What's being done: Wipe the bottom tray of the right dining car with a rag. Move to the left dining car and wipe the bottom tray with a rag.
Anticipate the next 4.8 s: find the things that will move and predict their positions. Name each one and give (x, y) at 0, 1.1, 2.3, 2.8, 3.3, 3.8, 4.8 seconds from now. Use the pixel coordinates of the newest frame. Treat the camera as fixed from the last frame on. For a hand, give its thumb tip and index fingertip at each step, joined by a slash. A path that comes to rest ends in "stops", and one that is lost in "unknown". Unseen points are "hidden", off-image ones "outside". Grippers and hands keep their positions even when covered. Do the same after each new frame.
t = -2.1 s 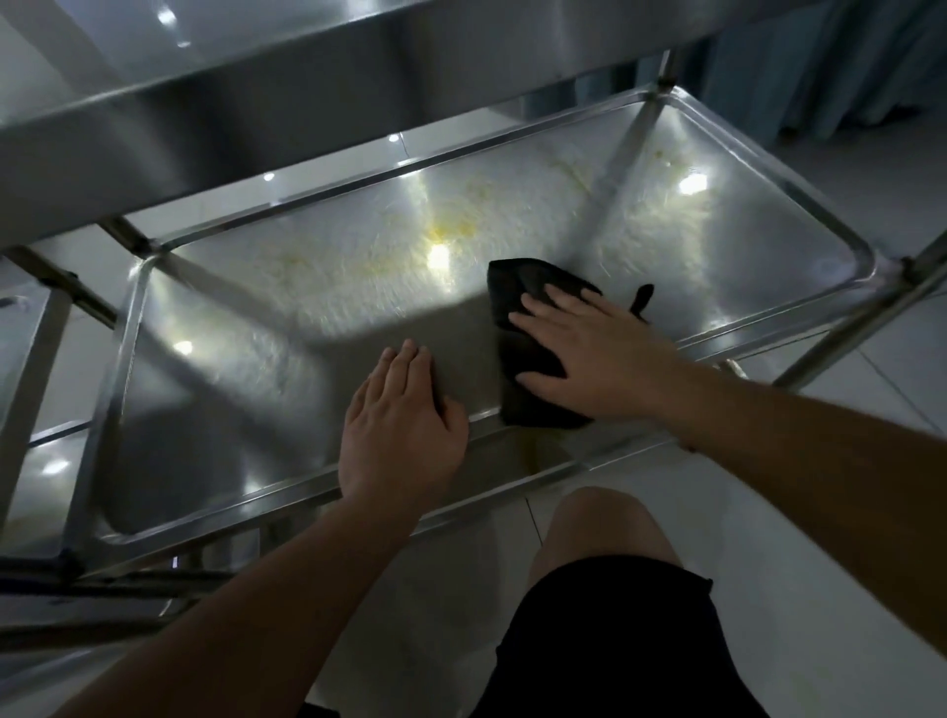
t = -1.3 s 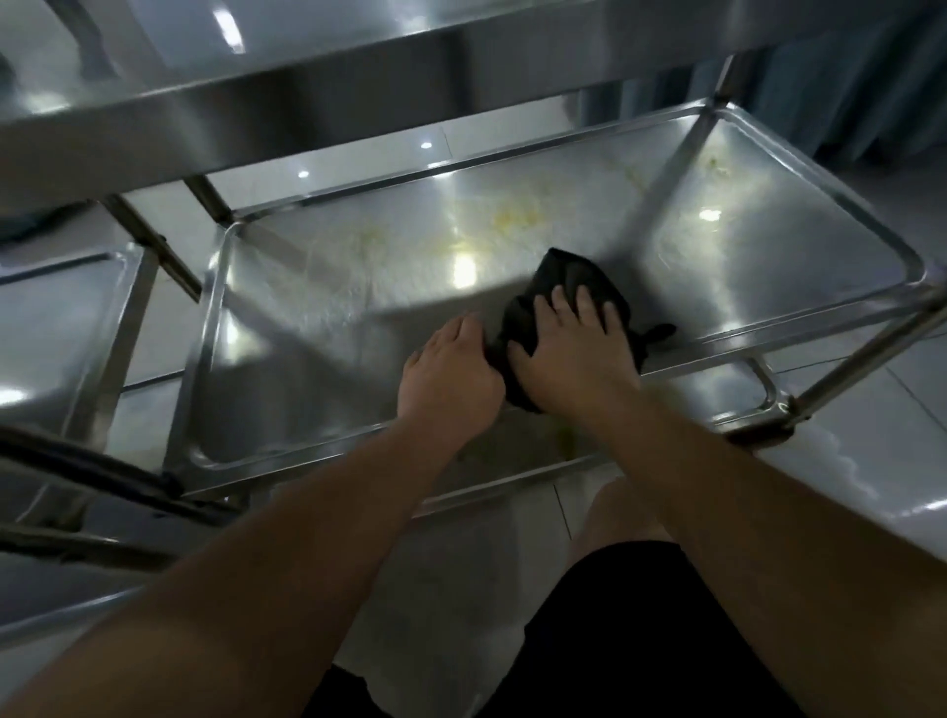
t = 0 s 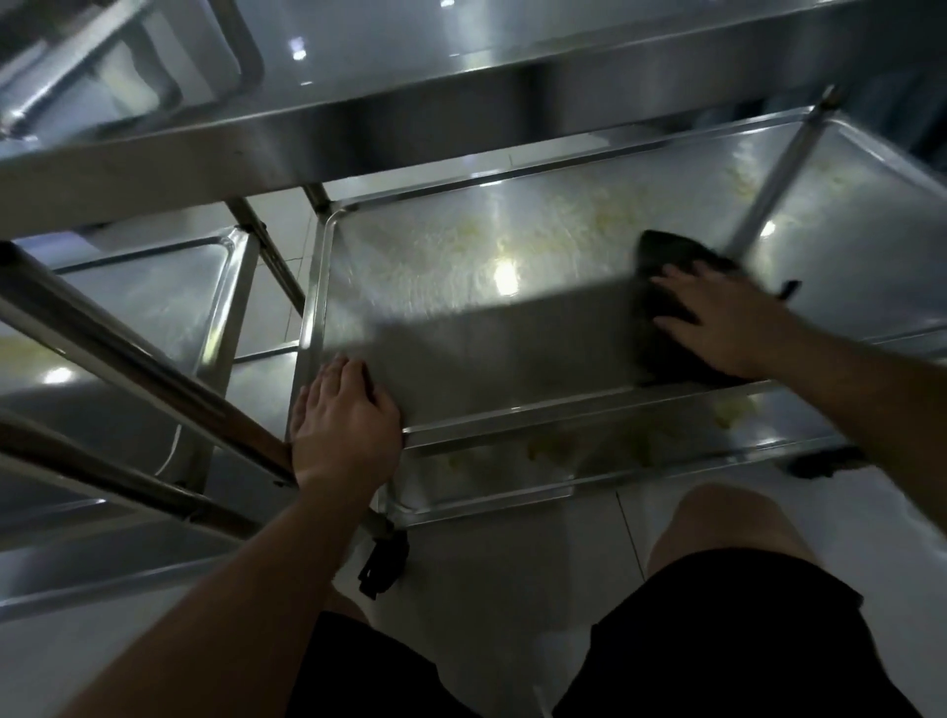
black cleaning rag: (692, 303) (485, 414) hidden hidden hidden hidden hidden
right hand: (656, 316)/(659, 276) (440, 430)/(481, 420) unknown

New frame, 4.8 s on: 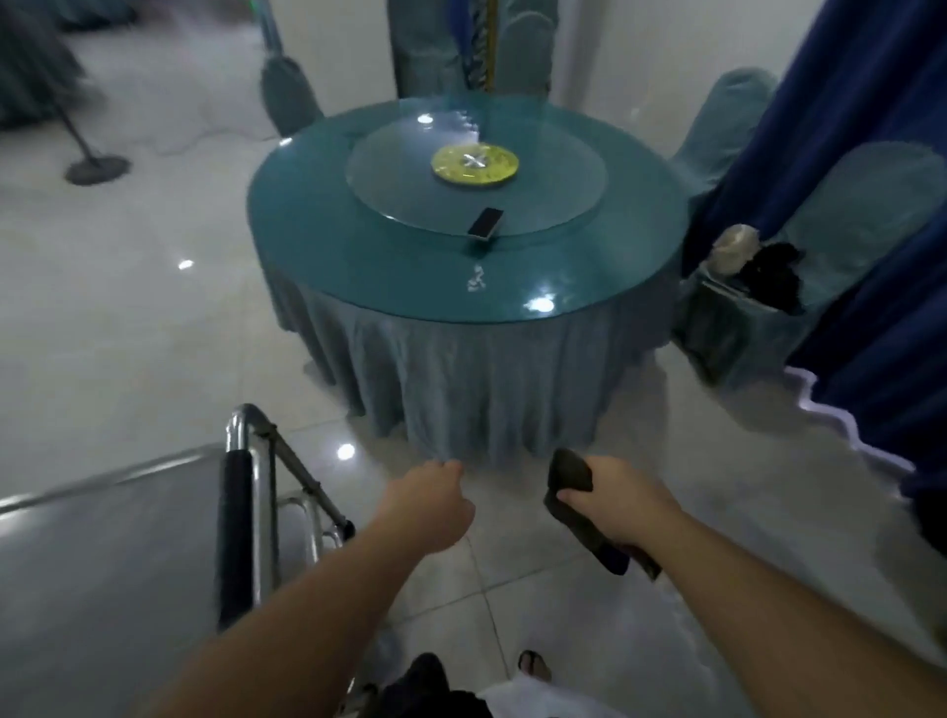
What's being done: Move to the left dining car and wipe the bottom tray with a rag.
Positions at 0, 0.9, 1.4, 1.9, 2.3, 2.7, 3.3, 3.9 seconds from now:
black cleaning rag: (583, 506) (389, 320) (319, 261) (208, 249) (86, 276) (1, 338) (73, 371) (173, 428)
left hand: (466, 497)/(458, 467) (312, 343)/(305, 338) (241, 295)/(232, 304) (149, 301)/(142, 315) (45, 333)/(41, 349) (14, 385)/(24, 400) (178, 382)/(193, 401) (249, 408)/(265, 423)
right hand: (559, 493)/(577, 490) (370, 320)/(385, 314) (303, 264)/(316, 259) (194, 255)/(199, 249) (68, 282)/(78, 279) outside (87, 375)/(72, 379) (182, 424)/(176, 437)

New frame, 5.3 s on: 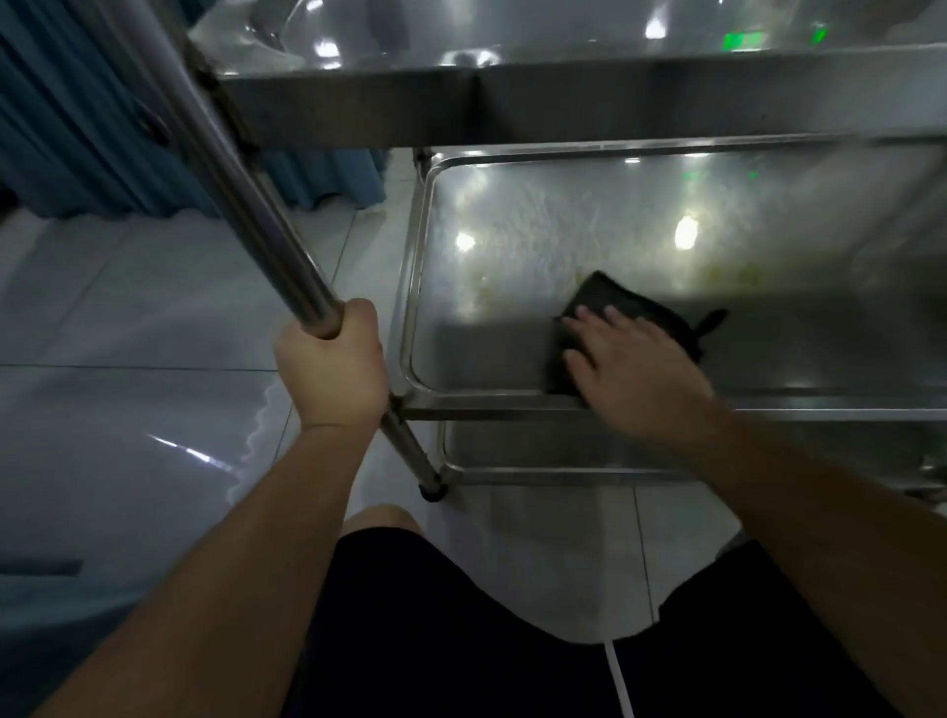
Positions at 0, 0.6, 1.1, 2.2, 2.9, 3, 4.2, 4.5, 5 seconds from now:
black cleaning rag: (621, 329) (469, 317) (715, 268) (590, 257) (436, 333) (459, 340) (734, 330) (928, 325) (881, 342)
left hand: (362, 311)/(366, 332) (358, 306)/(364, 331) (363, 311)/(350, 329) (355, 313)/(354, 331) (355, 302)/(370, 324) (358, 304)/(370, 324) (661, 333)/(639, 308) (666, 332)/(632, 315) (662, 342)/(631, 314)
right hand: (569, 350)/(566, 318) (421, 325)/(421, 297) (665, 260)/(670, 254) (544, 259)/(544, 246) (389, 367)/(367, 341) (412, 369)/(394, 343) (686, 347)/(663, 309) (873, 327)/(853, 293) (826, 358)/(805, 323)

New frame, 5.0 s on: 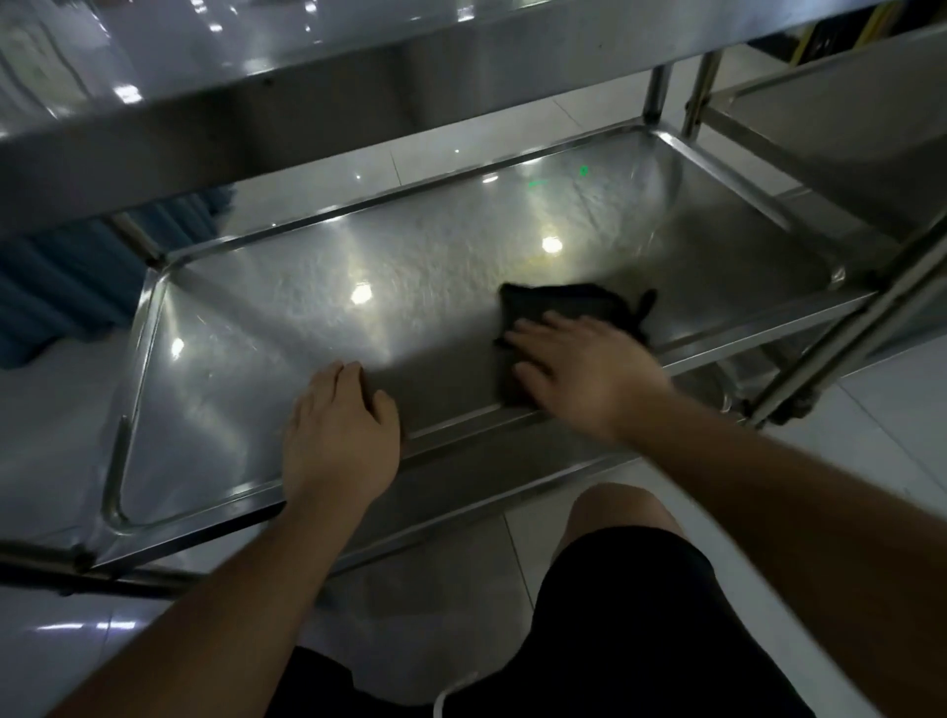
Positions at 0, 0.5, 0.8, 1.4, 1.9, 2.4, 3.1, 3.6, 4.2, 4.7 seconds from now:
black cleaning rag: (565, 333) (720, 288) (642, 304) (624, 275) (727, 225) (454, 318) (649, 216) (437, 316) (757, 276) (483, 384)
left hand: (375, 393)/(354, 370) (388, 399)/(360, 380) (389, 401)/(361, 374) (391, 407)/(365, 379) (392, 403)/(357, 368) (390, 401)/(356, 369) (389, 403)/(357, 365) (383, 403)/(353, 366) (381, 402)/(350, 367) (372, 397)/(343, 359)
right hand: (519, 364)/(511, 331) (660, 288)/(667, 266) (606, 324)/(589, 292) (570, 283)/(571, 263) (673, 226)/(700, 209) (418, 343)/(415, 314) (604, 215)/(629, 208) (412, 341)/(396, 314) (712, 280)/(733, 262) (424, 428)/(455, 373)

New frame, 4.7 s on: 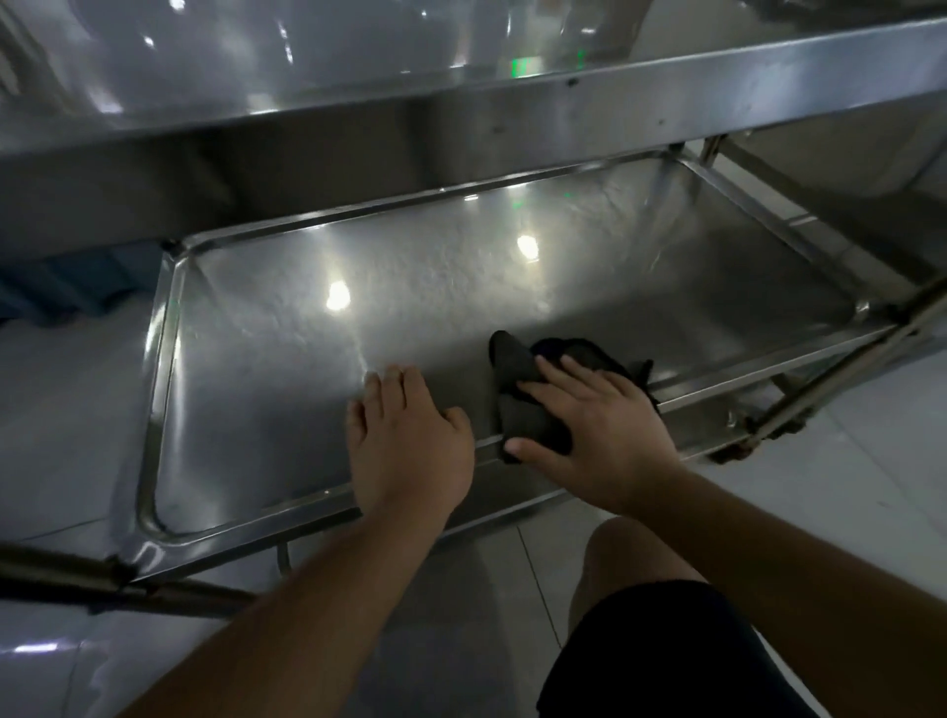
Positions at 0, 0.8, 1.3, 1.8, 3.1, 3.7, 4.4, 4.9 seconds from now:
black cleaning rag: (562, 392) (556, 409) (530, 426) (514, 553) (301, 542) (506, 462) (405, 454) (354, 430)
left hand: (442, 402)/(403, 361) (438, 404)/(403, 359) (444, 412)/(432, 420) (416, 542)/(397, 471) (254, 573)/(246, 572) (255, 580)/(245, 598) stops
right hand: (511, 435)/(522, 380) (520, 466)/(522, 396) (509, 458)/(516, 426) (501, 604)/(490, 552) (271, 582)/(257, 546) (478, 454)/(494, 429) (378, 465)/(386, 438) (325, 442)/(339, 416)

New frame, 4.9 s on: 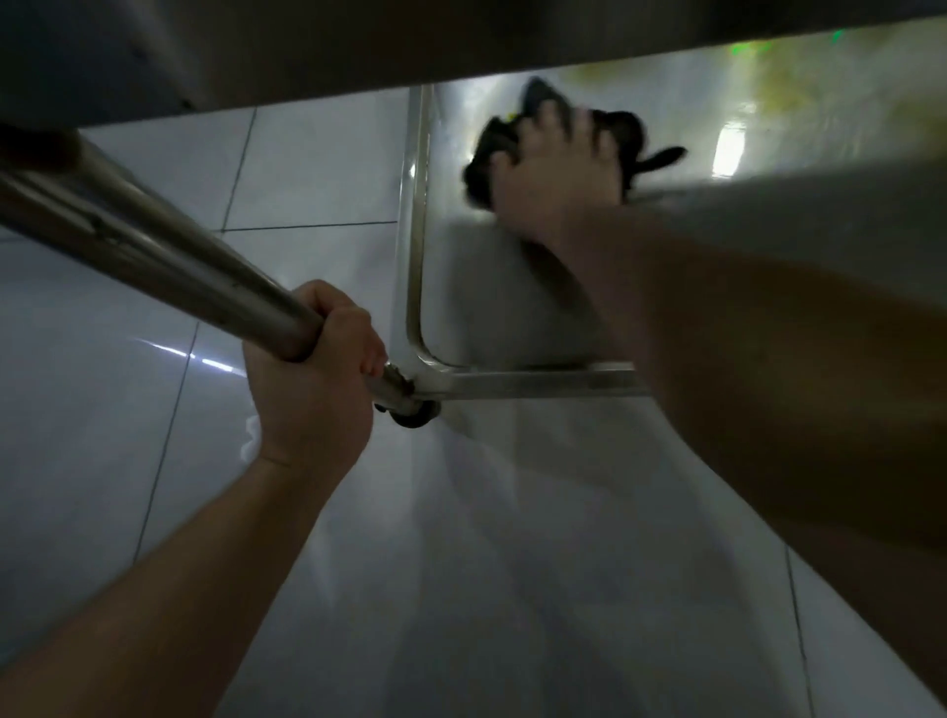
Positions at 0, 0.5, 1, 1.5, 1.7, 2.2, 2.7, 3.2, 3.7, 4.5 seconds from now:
black cleaning rag: (550, 151) (435, 308) (460, 308) (707, 303) (773, 299) (905, 300) outside outside outside outside
left hand: (363, 320)/(353, 334) (366, 321)/(371, 329) (356, 314)/(350, 328) (396, 348)/(394, 366) (428, 397)/(397, 433) (665, 370)/(662, 386) (818, 293)/(765, 239) (805, 299)/(743, 253) (814, 297)/(744, 251) (780, 306)/(734, 248)
right hand: (503, 154)/(529, 124) (387, 351)/(373, 308) (423, 344)/(405, 299) (669, 332)/(643, 274) (731, 326)/(701, 265) (851, 326)/(810, 264) outside outside outside outside

